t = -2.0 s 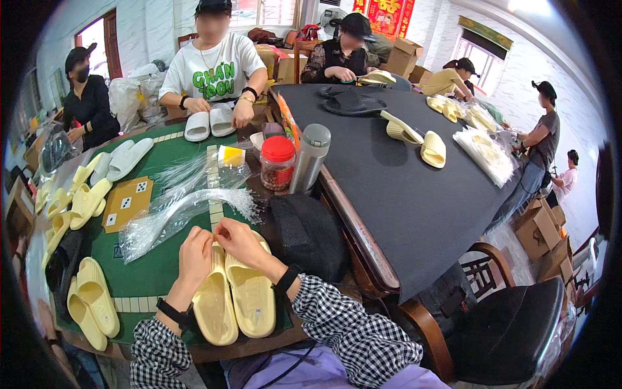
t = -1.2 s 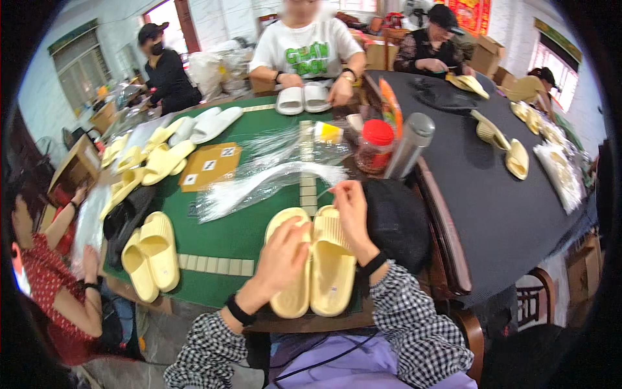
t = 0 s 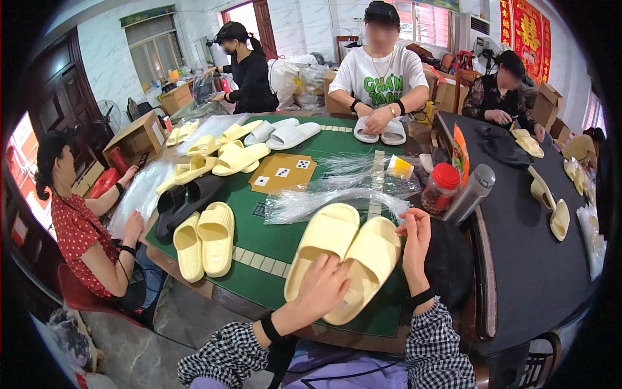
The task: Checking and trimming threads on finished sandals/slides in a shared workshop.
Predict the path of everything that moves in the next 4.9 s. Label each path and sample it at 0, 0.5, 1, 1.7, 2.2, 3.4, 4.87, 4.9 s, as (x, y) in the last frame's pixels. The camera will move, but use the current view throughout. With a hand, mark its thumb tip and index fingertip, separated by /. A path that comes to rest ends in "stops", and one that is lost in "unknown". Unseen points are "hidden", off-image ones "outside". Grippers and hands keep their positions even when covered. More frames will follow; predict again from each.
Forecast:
pale yellow slide, left foot: (319, 251) (189, 190) (196, 198) stops
pale yellow slide, right foot: (365, 269) (224, 201) (233, 207) stops
left hand: (348, 281)/(351, 261) (211, 199)/(210, 188) (287, 241)/(301, 211) outside outside (376, 248)/(380, 244) (356, 242)/(362, 242) (356, 240)/(361, 241)
right hand: (411, 216)/(408, 214) (391, 223)/(387, 218) (363, 254)/(364, 250) (362, 244)/(355, 243) (381, 244)/(376, 242) (375, 254)/(375, 251) (374, 242)/(373, 238) (375, 240)/(375, 235)

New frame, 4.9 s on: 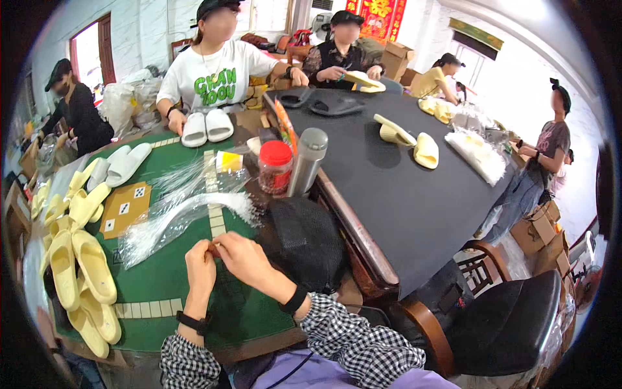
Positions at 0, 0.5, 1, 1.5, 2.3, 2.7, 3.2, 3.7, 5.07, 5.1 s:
pale yellow slide, right foot: (394, 130) (394, 130) (394, 130) (395, 131) (359, 184) (193, 234) (189, 245) (271, 242) (254, 245) (254, 245)
pale yellow slide, left foot: (426, 150) (426, 150) (426, 150) (413, 153) (381, 271) (219, 307) (219, 307) (219, 307) (190, 284) (192, 284)
left hand: (207, 253)/(212, 251) (219, 255)/(225, 254) (225, 252)/(231, 247) (224, 257)/(229, 251) (188, 249)/(199, 234) (169, 273)/(154, 243) (167, 266)/(168, 257) (217, 278)/(200, 248) (176, 280)/(165, 253) (177, 280)/(167, 252)
right hand: (220, 246)/(219, 241) (292, 80)/(273, 80) (412, 143)/(410, 138) (415, 146)/(417, 136) (516, 151)/(486, 114) (252, 186)/(232, 179) (241, 257)/(235, 233) (263, 235)/(249, 233) (259, 280)/(243, 256) (261, 277)/(244, 254)

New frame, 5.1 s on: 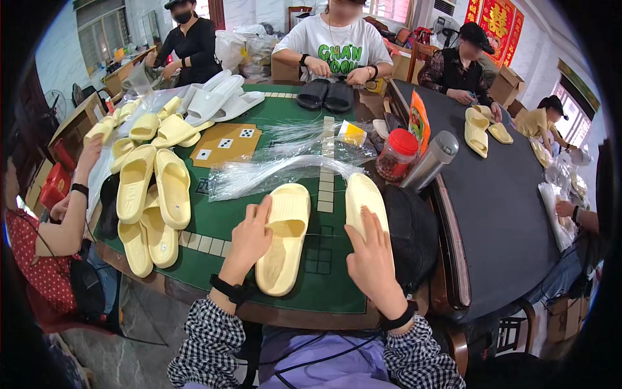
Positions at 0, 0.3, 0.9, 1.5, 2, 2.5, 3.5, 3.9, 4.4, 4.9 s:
pale yellow slide, right foot: (367, 222) (366, 222) (343, 246) (347, 252) stops
pale yellow slide, left foot: (283, 238) (285, 243) (288, 243) (298, 249) stops
left hand: (265, 229)/(266, 199) (267, 234)/(279, 203) (263, 236)/(273, 203) (281, 234)/(291, 202) (294, 242)/(305, 212) (295, 240)/(308, 209) (293, 243)/(306, 212) (296, 243)/(307, 212) (293, 239)/(305, 214) (294, 235)/(308, 217)
right hand: (356, 255)/(351, 227) (379, 243)/(365, 214) (348, 258)/(356, 225) (409, 291)/(402, 285) (363, 358)/(365, 353) (402, 362)/(401, 358) (398, 263)/(397, 234) (400, 255)/(398, 227) (394, 244)/(396, 216) (380, 201)/(382, 194)

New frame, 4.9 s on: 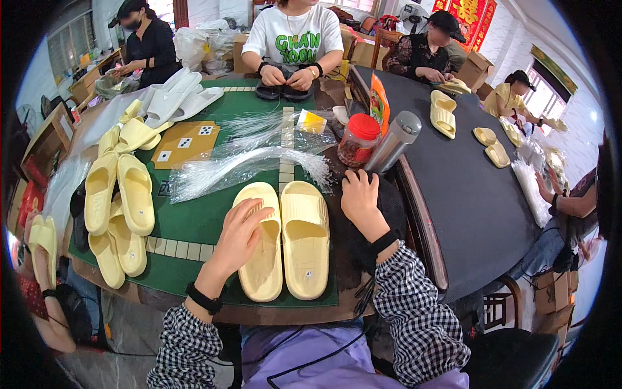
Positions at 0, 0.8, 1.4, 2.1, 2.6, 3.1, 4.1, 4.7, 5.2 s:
thin clear plastic tie: hidden hidden (331, 175) (468, 163) (356, 179) (324, 191) (305, 329) (284, 264) (295, 245)
left hand: (258, 231)/(270, 211) (288, 227)/(292, 201) (246, 181)/(246, 168) (235, 187)/(228, 172) (248, 186)/(250, 173) (280, 216)/(281, 212) (294, 340)/(282, 343) (273, 275)/(265, 275) (288, 256)/(275, 262)
right hand: (346, 189)/(347, 182) (318, 180)/(318, 181) (338, 163)/(341, 163) (494, 177)/(492, 173) (372, 184)/(363, 177) (357, 188)/(350, 185) (304, 277)/(301, 272) (312, 261)/(308, 249) (320, 191)/(323, 192)

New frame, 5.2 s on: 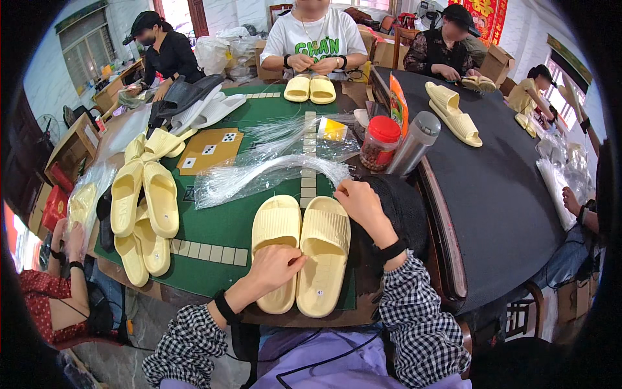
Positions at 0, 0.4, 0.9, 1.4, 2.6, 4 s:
thin clear plastic tie: (315, 248) (313, 248) (304, 239) (299, 241) (303, 190) (311, 193)
left hand: (307, 258)/(294, 264) (308, 258)/(296, 263) (308, 260)/(298, 262) (306, 263)/(298, 258) (296, 189)/(300, 184) (308, 198)/(306, 194)
right hand: (340, 194)/(343, 195) (326, 198)/(327, 194) (300, 194)/(284, 181) (290, 207)/(281, 206) (321, 187)/(317, 184) (316, 196)/(315, 193)

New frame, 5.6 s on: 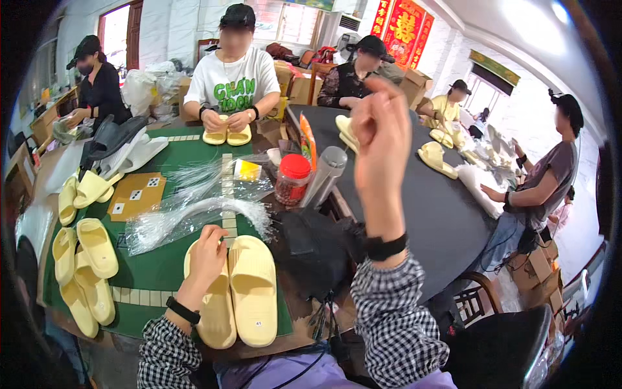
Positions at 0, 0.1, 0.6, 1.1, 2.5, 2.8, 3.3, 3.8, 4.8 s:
pale yellow slide, right foot: (253, 290) (253, 290) (253, 290) (253, 290) (79, 237) (75, 233) stops
pale yellow slide, left foot: (212, 295) (212, 295) (212, 295) (207, 288) (46, 248) stops
pale yellow slide, right foot: (370, 151) (370, 151) (370, 151) (372, 148) (252, 222) (224, 284) (224, 289) (241, 289) (252, 294)
pale yellow slide, left foot: (346, 129) (346, 129) (346, 129) (354, 123) (163, 186) (175, 267) (180, 277) (161, 280) (208, 295)
thin clear plastic tie: (343, 185) (355, 186) (367, 207) hidden hidden hidden hidden hidden hidden
left hand: (224, 243)/(227, 235) (223, 245)/(225, 236) (227, 259)/(229, 252) (236, 313)/(238, 291) (87, 235)/(86, 222) (192, 273)/(175, 243) (164, 271)/(151, 242) (126, 273)/(117, 248) (186, 292)/(192, 262)
right hand: (375, 99)/(364, 92) (428, 69)/(420, 57) (395, 165)/(393, 162) (388, 165)/(387, 168) (350, 229)/(341, 219) (280, 279)/(280, 268) (264, 289)/(266, 272) (301, 269)/(296, 255) (259, 284)/(249, 254)

